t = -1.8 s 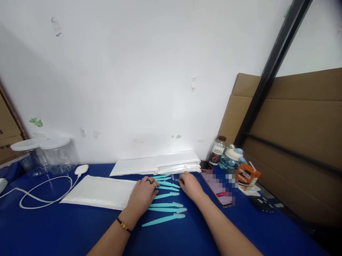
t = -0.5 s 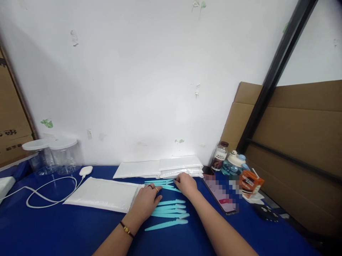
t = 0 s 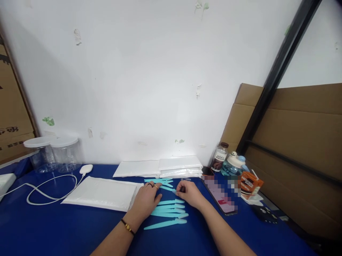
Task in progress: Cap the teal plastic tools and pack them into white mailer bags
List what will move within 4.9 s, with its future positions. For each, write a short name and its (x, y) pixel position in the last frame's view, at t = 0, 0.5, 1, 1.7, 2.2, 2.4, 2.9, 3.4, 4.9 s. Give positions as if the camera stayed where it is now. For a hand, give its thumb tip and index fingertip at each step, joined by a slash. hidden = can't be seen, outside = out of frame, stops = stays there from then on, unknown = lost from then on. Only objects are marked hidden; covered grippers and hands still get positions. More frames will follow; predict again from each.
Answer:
teal plastic tool: (167, 188) (167, 195) (168, 197) (168, 202) (168, 202) (168, 202) hidden hidden hidden
teal plastic tool: hidden hidden hidden hidden hidden hidden hidden (165, 183) (167, 195)
left hand: (160, 194)/(162, 186) (159, 195)/(158, 196) (160, 196)/(160, 198) (158, 194)/(159, 197) (158, 195)/(159, 198) (158, 195)/(159, 198) (160, 197)/(161, 200) (161, 192)/(162, 184) (161, 192)/(162, 194)
right hand: (178, 194)/(178, 193) (184, 194)/(184, 194) (177, 199)/(178, 199) (177, 192)/(177, 191) (189, 185)/(189, 187) (185, 191)/(183, 193) (178, 197)/(175, 200) (183, 186)/(179, 187) (177, 194)/(174, 194)

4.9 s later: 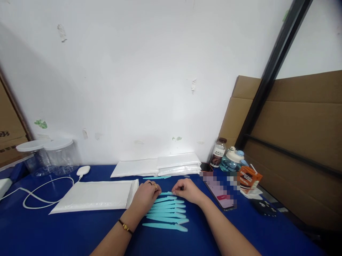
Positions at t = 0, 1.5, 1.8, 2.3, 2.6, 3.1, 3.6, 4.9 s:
bunch of teal plastic tools: (166, 212) (166, 212) (166, 212) (166, 212) (172, 211) (171, 209) (171, 213) (166, 237)
teal plastic tool: (157, 177) (164, 189) (164, 188) (164, 191) hidden hidden hidden hidden
left hand: (159, 191)/(160, 192) (154, 187)/(155, 192) (153, 187)/(154, 191) (160, 190)/(159, 192) (170, 237)/(169, 189) (170, 224)/(169, 197) (168, 216)/(169, 210) (180, 245)/(166, 228)
right hand: (175, 192)/(173, 192) (179, 188)/(175, 189) (179, 188)/(174, 189) (174, 190)/(170, 191) (180, 181)/(177, 176) (174, 228)/(167, 197) (178, 218)/(172, 209) (166, 234)/(150, 207)

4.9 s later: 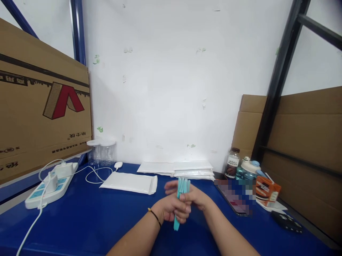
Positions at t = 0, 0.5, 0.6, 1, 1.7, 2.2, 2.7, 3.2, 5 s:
bunch of teal plastic tools: (181, 201) (200, 182) (200, 182) (202, 178) (203, 155) hidden hidden hidden hidden
white bubble mailer: (130, 183) (130, 183) (131, 181) (147, 181) (176, 174) (167, 173) (164, 172) (165, 177) (192, 161)
white bubble mailer: (156, 168) (156, 168) (156, 168) (156, 168) (156, 168) (156, 168) (156, 168) (156, 168) (149, 177)
left hand: (191, 211)/(181, 203) (141, 201)/(150, 170) (135, 198)/(146, 170) (152, 189)/(156, 176) (186, 177)/(184, 163) (176, 168)/(171, 156) (172, 171)/(159, 150) (171, 180)/(178, 167) (147, 211)/(159, 207)
right hand: (180, 197)/(169, 184) (200, 166)/(199, 169) (200, 165)/(200, 169) (203, 164)/(201, 165) (200, 144)/(194, 146) (174, 147)/(173, 140) (168, 167)/(165, 152) (179, 164)/(174, 163) (165, 185)/(164, 186)

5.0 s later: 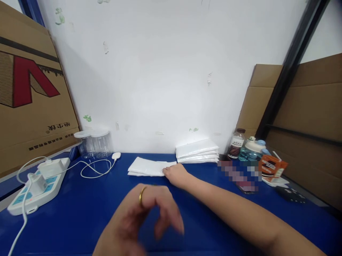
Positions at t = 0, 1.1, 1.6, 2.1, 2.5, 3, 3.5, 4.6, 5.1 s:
white bubble mailer: (151, 166) (158, 170) (140, 158) (147, 161) (139, 166) (150, 168) (173, 175) (187, 158) (169, 166)
flat white bubble mailer: (150, 174) (162, 178) (161, 173) stops
stack of white mailers: (197, 153) (197, 153) (197, 152) (185, 152) (173, 152) (147, 153) (163, 148) stops
left hand: (163, 228)/(174, 210) (157, 178)/(159, 161) (144, 151)/(146, 147) (146, 152)/(156, 157) (141, 156)/(149, 161) (151, 156)/(162, 164) (169, 185)/(176, 170) (177, 159)/(190, 147) (154, 165)/(169, 155)
right hand: (170, 174)/(168, 174) (198, 177)/(193, 165) (219, 157)/(216, 152) unknown

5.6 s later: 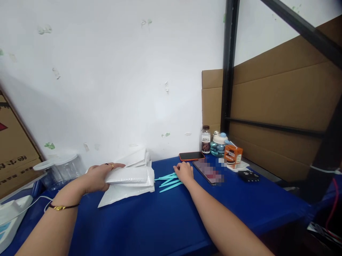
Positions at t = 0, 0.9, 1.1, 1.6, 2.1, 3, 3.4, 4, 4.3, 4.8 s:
white bubble mailer: (128, 176) (129, 180) (129, 181) (125, 188) (98, 200) (95, 196) stops
flat white bubble mailer: (126, 193) (126, 193) (126, 193) (126, 193) (99, 204) stops
bunch of teal plastic tools: (169, 182) (169, 182) (169, 181) (171, 180) (168, 182) (158, 204) stops
teal plastic tool: hidden hidden hidden hidden hidden hidden (165, 191) (161, 178) (152, 178) (153, 176)
right hand: (174, 166)/(177, 172) (162, 181)/(159, 182) (170, 176)/(166, 176) (190, 167)/(181, 164) (176, 168)/(173, 165) (165, 193)/(165, 184) (179, 189)/(177, 186) (172, 177)/(175, 175) (181, 173)/(183, 171) (165, 188)/(167, 187)

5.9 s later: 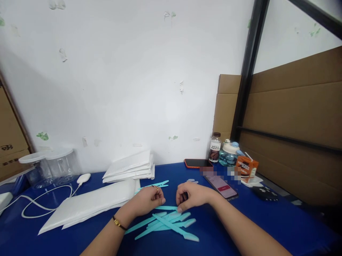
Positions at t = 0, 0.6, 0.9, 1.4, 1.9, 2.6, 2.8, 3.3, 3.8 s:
teal plastic tool: (167, 208) (159, 187) (161, 189) (161, 189) hidden hidden hidden hidden hidden
teal plastic tool: hidden (143, 224) (143, 224) (165, 202) (157, 187) hidden hidden hidden hidden
teal plastic tool: hidden hidden hidden hidden (170, 214) (167, 201) (168, 200) (157, 187) hidden
teal plastic tool: hidden hidden hidden hidden hidden hidden hidden (159, 226) (169, 204)
left hand: (164, 204)/(162, 204) (152, 189)/(151, 190) (158, 205)/(155, 203) (163, 206)/(161, 205) (153, 189)/(154, 186) (164, 205)/(163, 205) (162, 202)/(163, 202) (151, 190)/(152, 186) (166, 201)/(163, 205)
right hand: (180, 213)/(179, 207) (190, 185)/(191, 184) (179, 195)/(178, 194) (172, 204)/(172, 202) (189, 183)/(189, 183) (182, 203)/(182, 202) (179, 200)/(179, 201) (188, 188)/(187, 188) (175, 208)/(176, 205)

